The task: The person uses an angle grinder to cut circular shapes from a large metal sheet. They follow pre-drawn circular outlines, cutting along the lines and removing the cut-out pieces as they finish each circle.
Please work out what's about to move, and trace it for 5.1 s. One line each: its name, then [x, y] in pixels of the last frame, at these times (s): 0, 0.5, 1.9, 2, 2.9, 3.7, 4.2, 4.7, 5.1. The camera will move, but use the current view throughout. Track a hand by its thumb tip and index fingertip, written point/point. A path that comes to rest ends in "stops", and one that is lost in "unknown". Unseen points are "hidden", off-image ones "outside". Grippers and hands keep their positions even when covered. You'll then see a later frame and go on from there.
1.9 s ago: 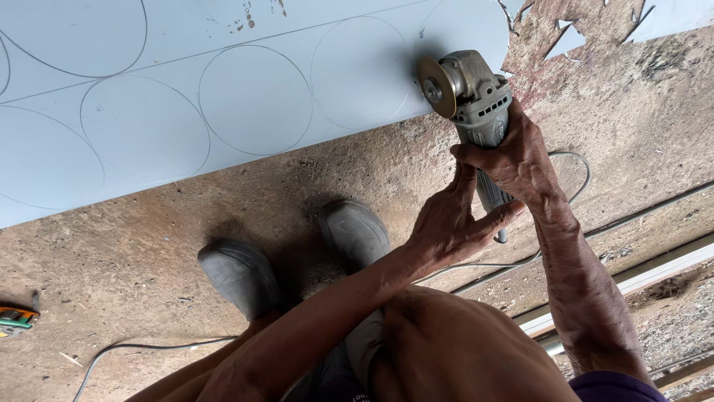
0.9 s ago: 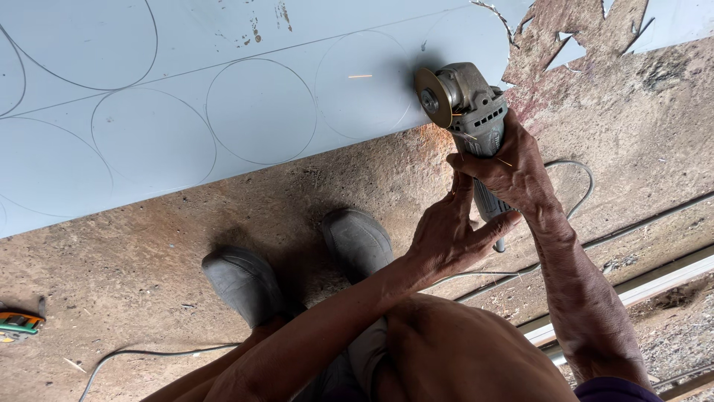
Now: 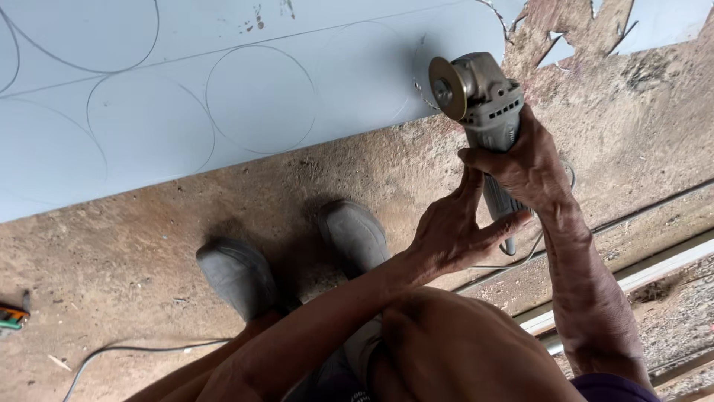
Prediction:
gray corded angle grinder: [492, 121] [476, 119] [478, 111] [477, 110] [472, 125] [470, 119] [477, 124] [471, 122] [471, 116]
left hand: [519, 230]/[468, 158] [489, 221]/[521, 206] [511, 214]/[494, 156] [506, 219]/[470, 148] [476, 223]/[505, 210] [494, 220]/[448, 157] [505, 227]/[452, 148] [496, 224]/[447, 153] [497, 220]/[442, 153]
right hand: [463, 160]/[482, 120] [450, 157]/[479, 119] [451, 154]/[483, 115] [453, 154]/[482, 115] [443, 158]/[476, 121] [438, 152]/[467, 116] [444, 157]/[473, 118] [440, 156]/[465, 122] [439, 149]/[465, 118]

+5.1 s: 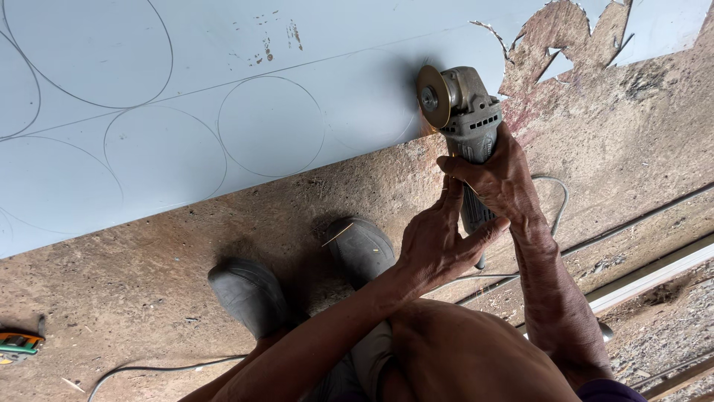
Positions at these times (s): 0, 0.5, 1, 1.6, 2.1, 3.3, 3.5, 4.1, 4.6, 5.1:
gray corded angle grinder: [473, 131] [475, 130] [488, 139] [511, 144] [497, 140] [453, 169] [451, 171] [454, 165] [455, 160] [454, 156]
left hand: [504, 233]/[447, 167] [507, 233]/[455, 167] [516, 244]/[464, 162] [489, 261]/[469, 182] [448, 268]/[444, 184] [430, 264]/[421, 191] [438, 265]/[426, 192] [450, 261]/[435, 186] [452, 255]/[434, 181] [449, 255]/[432, 182]
right hand: [443, 164]/[467, 132] [444, 165]/[470, 129] [457, 171]/[480, 136] [483, 168]/[492, 138] [463, 161]/[484, 131] [416, 189]/[454, 161] [413, 191]/[449, 163] [418, 187]/[453, 161] [419, 184]/[454, 155] [417, 180]/[455, 151]

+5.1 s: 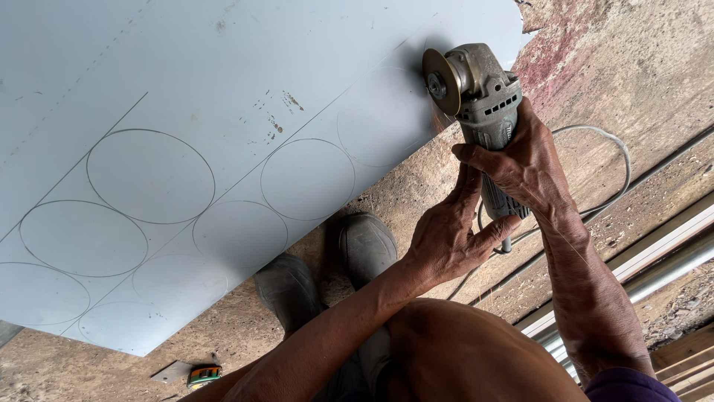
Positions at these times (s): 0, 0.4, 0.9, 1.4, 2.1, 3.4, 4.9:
gray corded angle grinder: [489, 116] [494, 115] [496, 124] [494, 121] [494, 115] [495, 116] [475, 165]
left hand: [513, 225]/[473, 151] [525, 229]/[482, 151] [527, 238]/[476, 157] [521, 234]/[474, 156] [525, 231]/[473, 153] [531, 234]/[475, 152] [465, 285]/[441, 194]
right hand: [456, 156]/[489, 104] [463, 161]/[480, 122] [464, 162]/[498, 112] [460, 161]/[495, 111] [462, 157]/[489, 108] [463, 158]/[489, 113] [446, 191]/[467, 153]

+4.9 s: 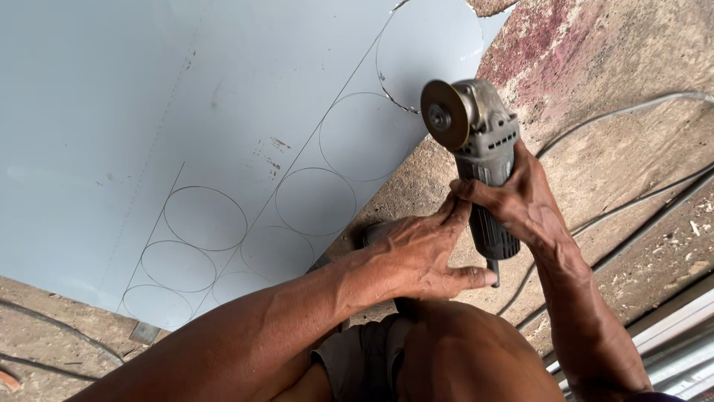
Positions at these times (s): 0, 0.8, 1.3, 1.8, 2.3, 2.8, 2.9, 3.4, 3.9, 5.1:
gray corded angle grinder: [488, 154] [486, 125] [493, 123] [487, 119] [487, 116] [488, 123] [483, 124] [477, 123] [476, 120] [497, 118]
left hand: [490, 284]/[460, 190] [505, 249]/[482, 164] [523, 248]/[486, 155] [525, 246]/[502, 175] [527, 243]/[499, 176] [510, 253]/[476, 163] [507, 252]/[469, 160] [497, 252]/[467, 165] [498, 249]/[463, 162] [513, 262]/[486, 161]
right hand: [456, 188]/[485, 142] [456, 169]/[494, 110] [471, 174]/[494, 114] [457, 161]/[488, 108] [469, 162]/[459, 133] [454, 166]/[495, 112] [450, 165]/[493, 116] [441, 164]/[478, 118] [439, 156]/[475, 120] [454, 158]/[499, 111]

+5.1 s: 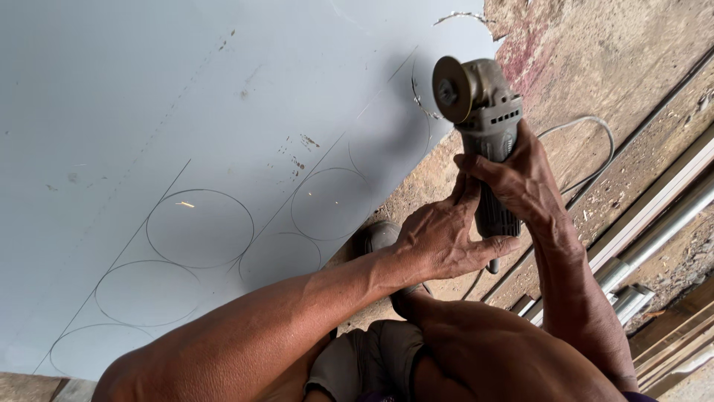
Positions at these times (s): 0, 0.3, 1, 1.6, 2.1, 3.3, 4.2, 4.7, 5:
gray corded angle grinder: [490, 128] [475, 125] [471, 121] [472, 124] [510, 125] [473, 126] [494, 129] [475, 123] [472, 125]
left hand: [509, 246]/[471, 166] [508, 241]/[469, 156] [504, 231]/[461, 154] [502, 238]/[468, 172] [533, 253]/[491, 162] [515, 236]/[475, 165] [526, 243]/[481, 161] [512, 236]/[471, 161] [506, 237]/[469, 161]
right hand: [460, 161]/[485, 124] [446, 160]/[474, 128] [444, 159]/[470, 119] [443, 161]/[471, 120] [479, 164]/[512, 112] [457, 163]/[483, 124] [462, 167]/[475, 128] [450, 167]/[473, 115] [450, 166]/[471, 122]

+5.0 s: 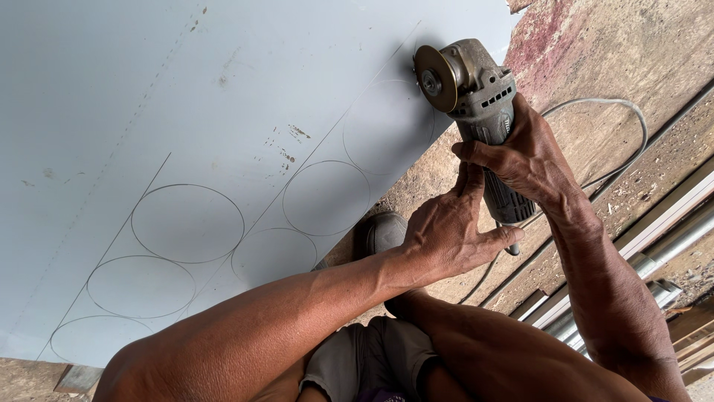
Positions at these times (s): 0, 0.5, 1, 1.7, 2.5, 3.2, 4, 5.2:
gray corded angle grinder: [485, 109] [481, 107] [504, 104] [488, 109] [529, 113] [599, 109] [459, 128] [455, 123]
left hand: [518, 235]/[480, 150] [511, 234]/[476, 162] [522, 240]/[481, 154] [522, 239]/[478, 153] [522, 252]/[494, 157] [592, 266]/[561, 165] [461, 232]/[428, 172] [467, 219]/[426, 160]
right hand: [458, 155]/[485, 106] [449, 147]/[481, 99] [468, 146]/[495, 98] [460, 157]/[488, 103] [491, 140]/[517, 99] [546, 147]/[565, 111] [418, 156]/[472, 127] [420, 150]/[456, 127]

